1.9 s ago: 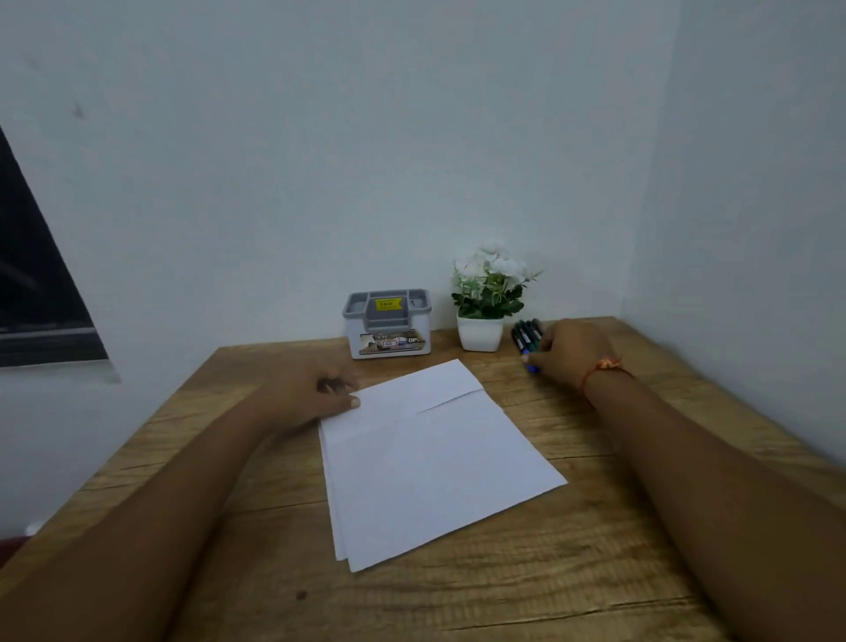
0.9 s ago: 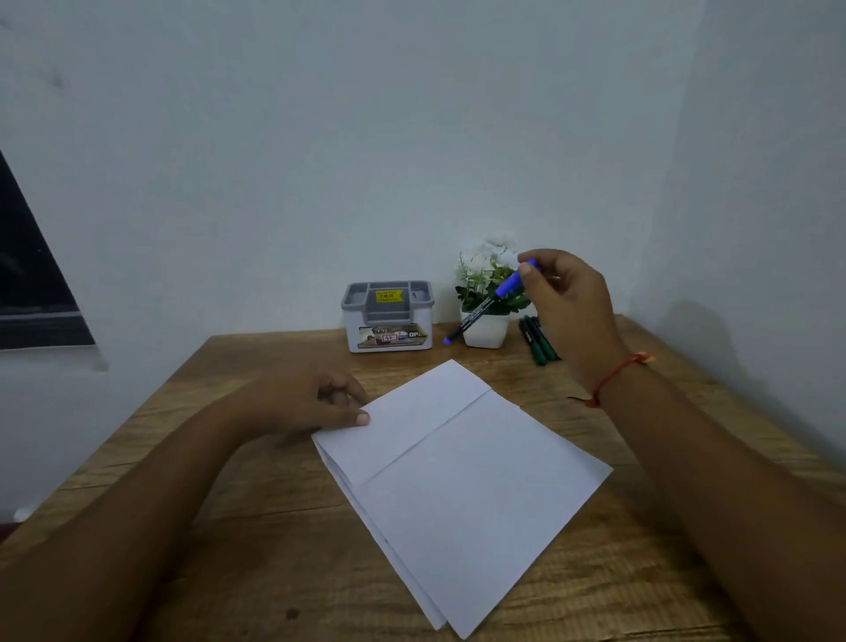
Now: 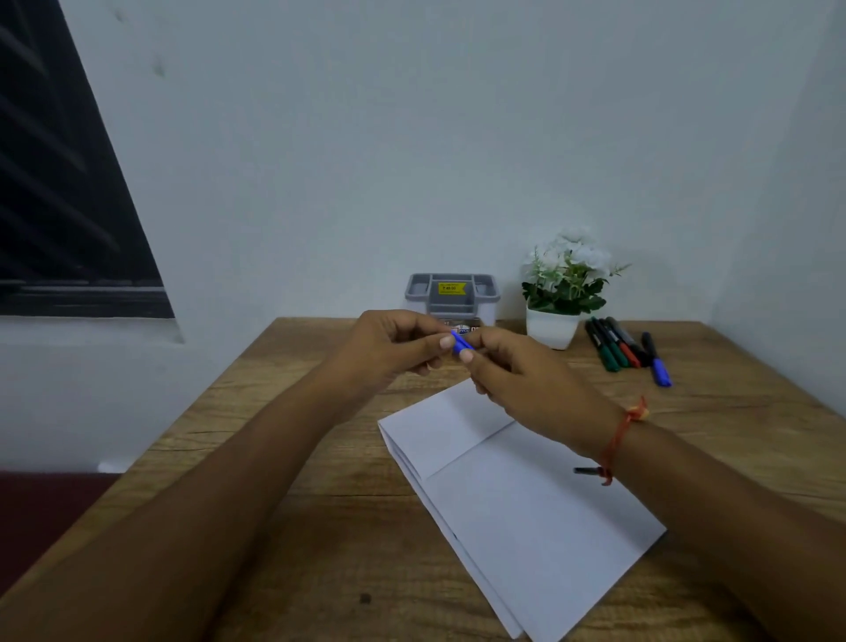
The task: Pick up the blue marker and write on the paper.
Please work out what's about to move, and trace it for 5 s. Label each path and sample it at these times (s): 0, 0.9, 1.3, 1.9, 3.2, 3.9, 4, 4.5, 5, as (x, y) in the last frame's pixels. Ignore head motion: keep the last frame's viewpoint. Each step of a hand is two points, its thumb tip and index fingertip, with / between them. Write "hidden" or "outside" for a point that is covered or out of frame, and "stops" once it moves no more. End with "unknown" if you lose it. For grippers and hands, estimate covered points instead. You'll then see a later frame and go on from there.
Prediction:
black marker with blue end: (471, 342) (483, 378) (480, 381) (483, 379) (494, 404) (494, 405) (496, 405) (461, 364) (470, 374)
blue marker cap: (459, 343) (384, 337) (383, 327) (394, 341) (397, 364) (407, 367) (409, 374) stops
left hand: (447, 341)/(454, 339) (391, 350)/(404, 327) (388, 342)/(396, 339) (405, 348)/(404, 343) (409, 384)/(398, 366) (407, 379)/(410, 373) (404, 379)/(406, 379) (407, 369)/(412, 352) (402, 421)/(420, 404)
right hand: (461, 349)/(450, 361) (475, 376)/(470, 399) (469, 381)/(469, 400) (470, 380)/(468, 397) (463, 368)/(467, 354) (464, 373)/(464, 360) (464, 373)/(463, 361) (477, 369)/(454, 359) (429, 390)/(420, 402)

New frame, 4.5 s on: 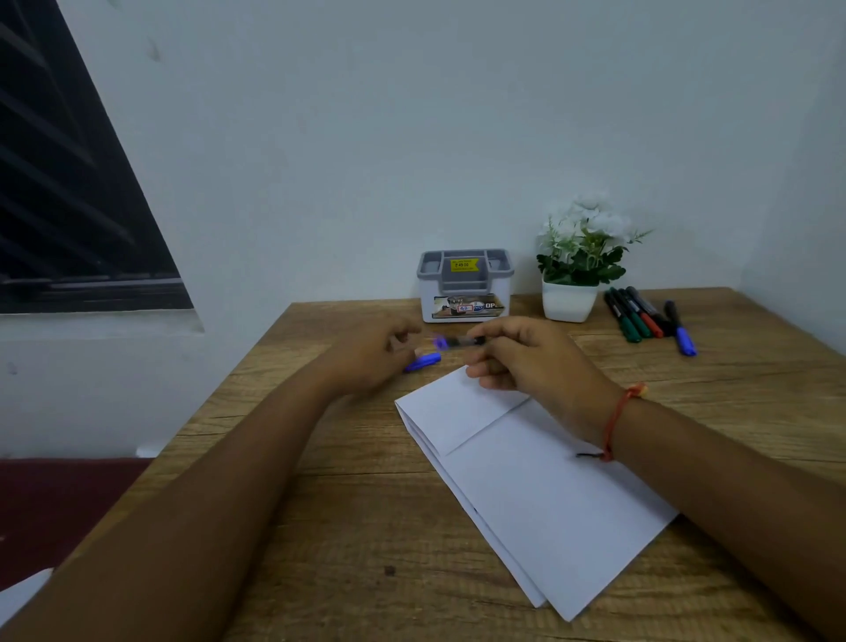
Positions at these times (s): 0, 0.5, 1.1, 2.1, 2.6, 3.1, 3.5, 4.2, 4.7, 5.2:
black marker with blue end: (476, 342) (485, 351) (455, 369) (452, 368) (450, 363) (455, 362) stops
left hand: (421, 349)/(427, 331) (419, 401)/(436, 383) (405, 399)/(430, 388) (401, 404)/(427, 389) stops
right hand: (492, 346)/(469, 337) (445, 369)/(436, 381) (427, 398)/(419, 400) (420, 396)/(423, 404) (415, 387)/(431, 409) (421, 389)/(431, 407) (424, 394)/(424, 399) (423, 394)/(433, 400) (426, 393)/(431, 402) (424, 390)/(424, 393)

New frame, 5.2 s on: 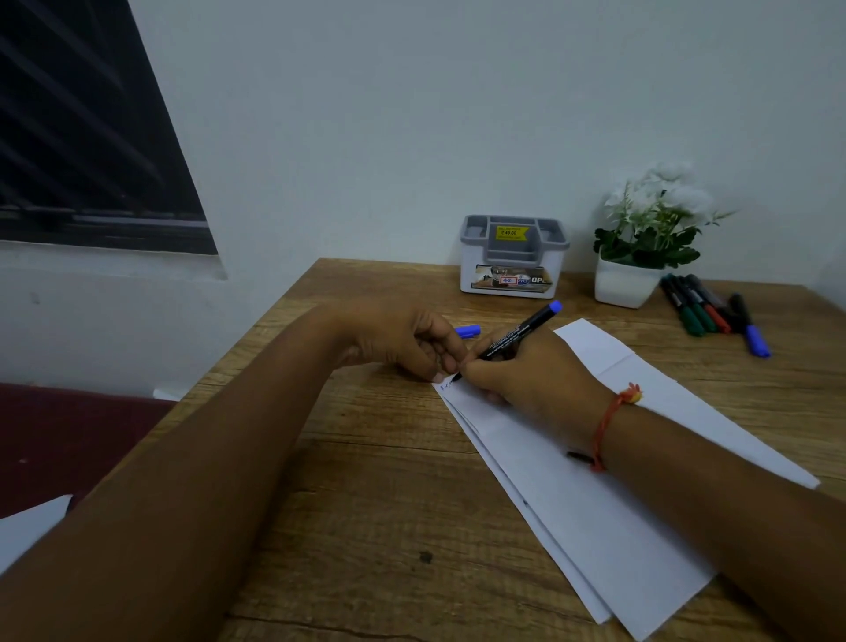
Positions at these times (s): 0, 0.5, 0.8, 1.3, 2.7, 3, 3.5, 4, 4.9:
black marker with blue end: (508, 340) (511, 340) (513, 340) (518, 334) (513, 324) (529, 318) (566, 300) (568, 290) (554, 293)
blue marker cap: (467, 331) (467, 331) (467, 331) (467, 331) (467, 331) (467, 331) (467, 332) (471, 299) (496, 297)
left hand: (436, 380)/(464, 362) (436, 379)/(456, 366) (434, 379)/(453, 367) (434, 379)/(456, 368) (434, 380)/(454, 369) (433, 381)/(451, 369) (469, 339)/(462, 318) (467, 307)/(472, 295) (488, 306)/(490, 290)
right hand: (465, 365)/(465, 368) (474, 363)/(474, 372) (473, 361)/(474, 372) (475, 354)/(481, 375) (477, 352)/(473, 354) (484, 338)/(476, 341) (537, 292)/(528, 298) (560, 277)/(543, 285) (537, 280)/(525, 295)

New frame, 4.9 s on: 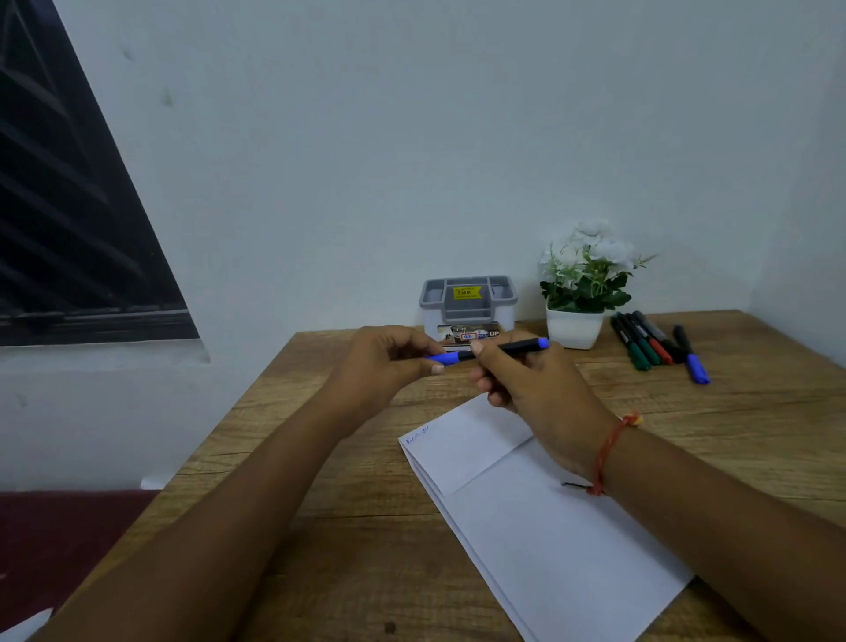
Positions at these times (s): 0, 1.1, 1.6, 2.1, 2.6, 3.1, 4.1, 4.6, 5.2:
black marker with blue end: (496, 349) (425, 291) stops
blue marker with teal end: (690, 355) (690, 355) (690, 355) (685, 326) (680, 295) (571, 294) (506, 357) (493, 375) (490, 380)
blue marker cap: (446, 359) (421, 282) (426, 290) stops
blue marker cap: (697, 369) (697, 369) (697, 369) (690, 332) (682, 292) (558, 283) (429, 355) (410, 362) (427, 385)
left hand: (440, 367)/(441, 352) (420, 286)/(412, 260) (437, 369)/(436, 353) (445, 379)/(445, 369) (445, 374)/(446, 367) (449, 357)/(451, 347) (426, 363)/(432, 335) (415, 375)/(416, 372) (421, 389)/(425, 371)
right hand: (477, 340)/(469, 354) (466, 365)/(472, 381) (588, 329)/(596, 331) (669, 350)/(664, 345) (672, 303)/(686, 301) (555, 292)/(560, 312) (499, 356)/(503, 364) (488, 371)/(467, 345) (486, 375)/(463, 356)

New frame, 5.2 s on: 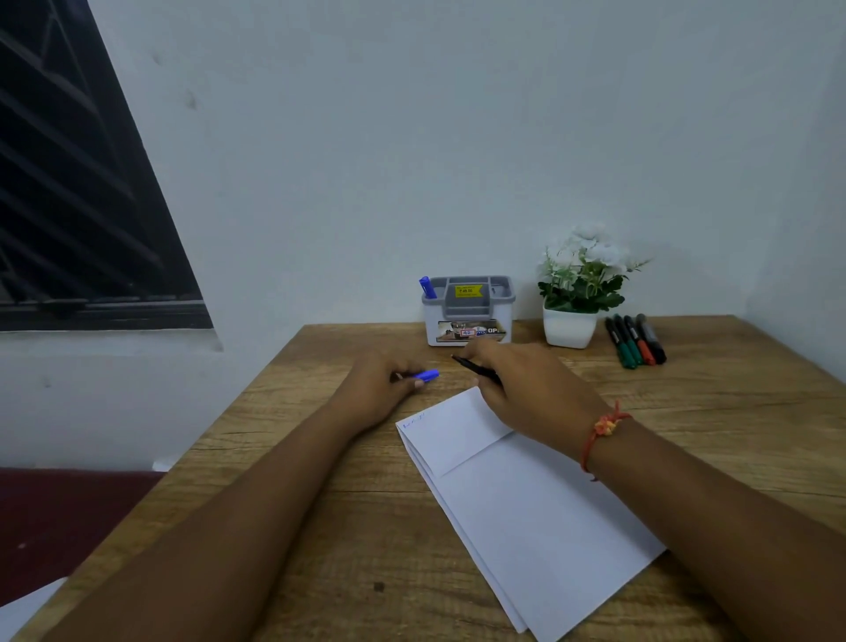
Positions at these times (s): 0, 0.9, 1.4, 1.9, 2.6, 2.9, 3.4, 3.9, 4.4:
blue marker with teal end: (484, 372) (484, 333) (476, 380) (473, 384) (475, 381) (476, 380) (478, 381) stops
left hand: (420, 380)/(424, 364) (427, 432)/(440, 400) (425, 435)/(439, 406) (425, 436)/(439, 409) (426, 437)/(441, 408) (425, 436)/(440, 408) (425, 436)/(441, 407) (423, 438)/(437, 400) (422, 437)/(436, 399)
right hand: (479, 367)/(459, 349) (459, 354)/(449, 372) (446, 399)/(443, 408) (445, 408)/(443, 414) (446, 405)/(450, 417) (448, 404)/(453, 417) (451, 404)/(455, 417) stops

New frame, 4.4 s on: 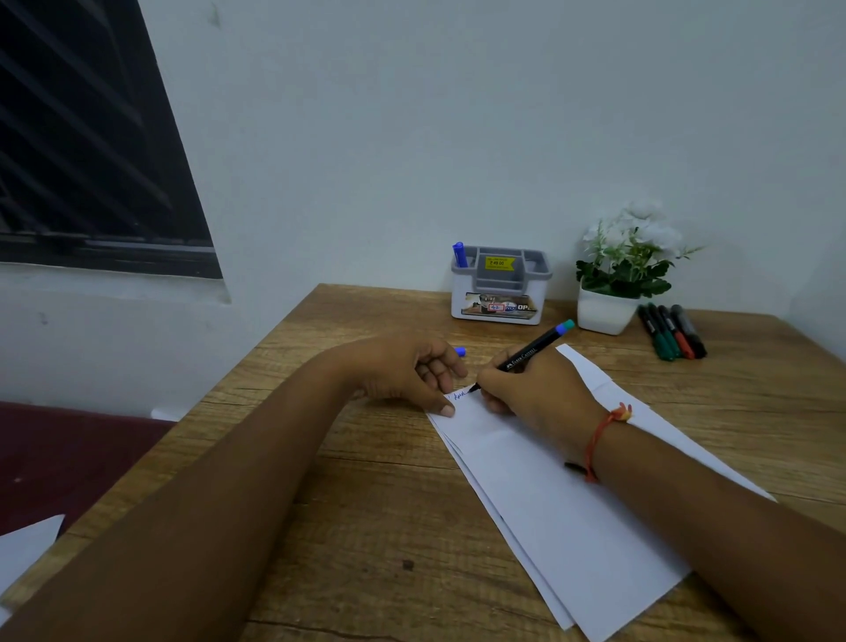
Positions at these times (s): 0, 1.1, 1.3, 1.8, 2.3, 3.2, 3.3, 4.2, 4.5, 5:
blue marker with teal end: (524, 355) (549, 334) (543, 336) (541, 328) (528, 326) (532, 320) (536, 319) (464, 224) (475, 248) (475, 253)
blue marker cap: (460, 352) (460, 352) (452, 355) (448, 331) (457, 330) (478, 326) (481, 325) (450, 202) (475, 243) (474, 249)
left hand: (450, 412)/(465, 374) (463, 388)/(464, 363) (447, 349)/(444, 333) (438, 334)/(446, 323) (449, 334)/(459, 319) (467, 334)/(479, 320) (467, 332)/(479, 319) (452, 204)/(451, 191) (466, 226)/(473, 245) (460, 272)/(453, 248)
right hand: (489, 377)/(492, 397) (502, 330)/(498, 337) (521, 323)/(507, 327) (540, 312)/(514, 321) (545, 305)/(520, 318) (533, 297)/(518, 311) (535, 297)/(518, 310) (505, 334)/(510, 347) (503, 338)/(505, 343) (555, 303)/(560, 322)

